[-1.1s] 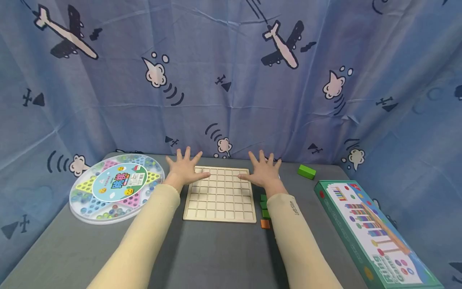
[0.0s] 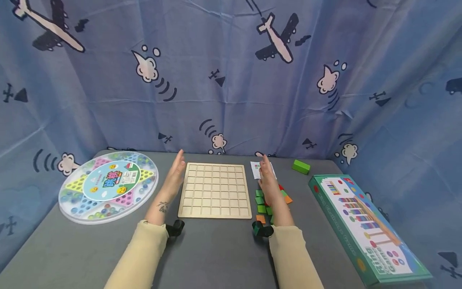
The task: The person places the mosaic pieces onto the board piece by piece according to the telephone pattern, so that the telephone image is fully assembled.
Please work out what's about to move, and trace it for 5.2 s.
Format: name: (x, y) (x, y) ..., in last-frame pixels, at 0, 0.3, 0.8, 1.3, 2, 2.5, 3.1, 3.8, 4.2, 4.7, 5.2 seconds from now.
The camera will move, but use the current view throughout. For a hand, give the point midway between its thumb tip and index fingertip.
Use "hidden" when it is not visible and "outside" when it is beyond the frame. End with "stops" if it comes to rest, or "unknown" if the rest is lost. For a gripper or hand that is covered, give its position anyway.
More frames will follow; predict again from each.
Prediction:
light green square tile: (272, 219) (272, 219) (272, 219) (272, 219) (272, 219) (272, 219) (272, 219) hidden hidden hidden (251, 174)
left hand: (192, 154) (189, 162) (188, 169) (193, 183) (197, 201) stops
right hand: (270, 158) (269, 164) (265, 170) (262, 172) (271, 174) (300, 180) (297, 197) (280, 215) (281, 217) (282, 216) (261, 174)

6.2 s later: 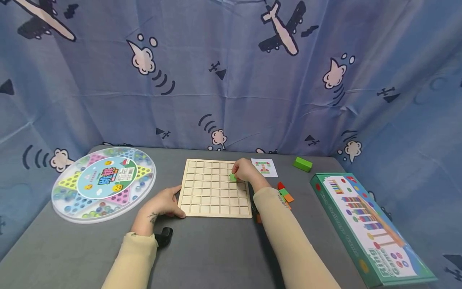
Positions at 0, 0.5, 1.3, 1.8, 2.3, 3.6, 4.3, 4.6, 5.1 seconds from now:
red quarter-circle tile: (280, 185) (280, 185) (280, 185) (281, 186) (277, 176) (231, 167) (230, 171) stops
right hand: (242, 175) (240, 175) (286, 178) (289, 184) (283, 176) (240, 167) (240, 168) (239, 168) (252, 152)

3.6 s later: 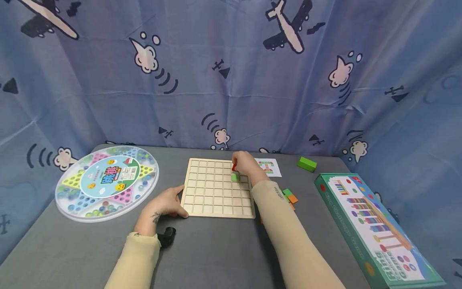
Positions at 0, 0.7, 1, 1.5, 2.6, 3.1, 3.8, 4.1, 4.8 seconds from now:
lime green square tile: (275, 210) (275, 210) (275, 210) (275, 210) (275, 210) (276, 211) (243, 164) (230, 163) (229, 169)
right hand: (243, 167) (244, 168) (243, 167) (255, 152) (283, 210) (285, 212) (251, 166) (239, 162) (238, 169)

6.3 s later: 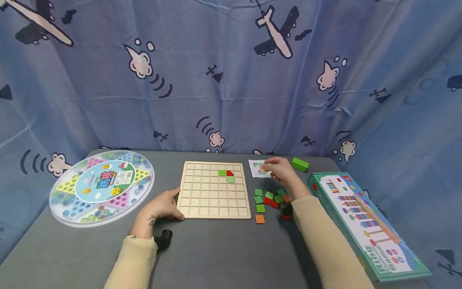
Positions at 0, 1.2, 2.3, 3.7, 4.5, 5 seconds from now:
green square tile: (281, 192) (280, 191) (231, 163) (213, 172) stops
right hand: (270, 164) (290, 190) (240, 162) (222, 169) (273, 182) (287, 198)

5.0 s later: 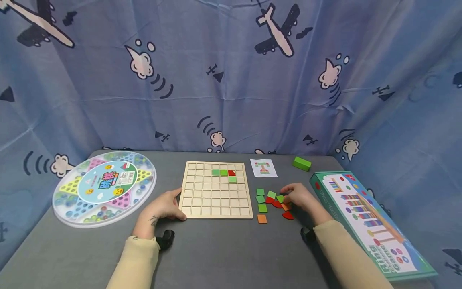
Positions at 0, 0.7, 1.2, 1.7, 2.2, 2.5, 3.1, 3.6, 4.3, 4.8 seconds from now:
lime green square tile: (281, 198) (283, 194) (260, 169) (221, 157) (209, 168) (209, 172) stops
right hand: (290, 197) (291, 196) (268, 170) (231, 157) (218, 166) (218, 170) (217, 171) (223, 160) (257, 174) (278, 197)

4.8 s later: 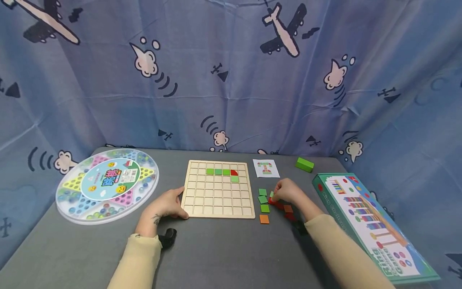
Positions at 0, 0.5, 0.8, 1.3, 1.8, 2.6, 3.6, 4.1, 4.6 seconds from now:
red quarter-circle tile: (279, 206) (278, 205) (276, 202) (231, 162) (206, 164) (202, 171) stops
right hand: (281, 198) (286, 206) (280, 199) (235, 164) (216, 163) (213, 168) (214, 164) (253, 160) (282, 181)

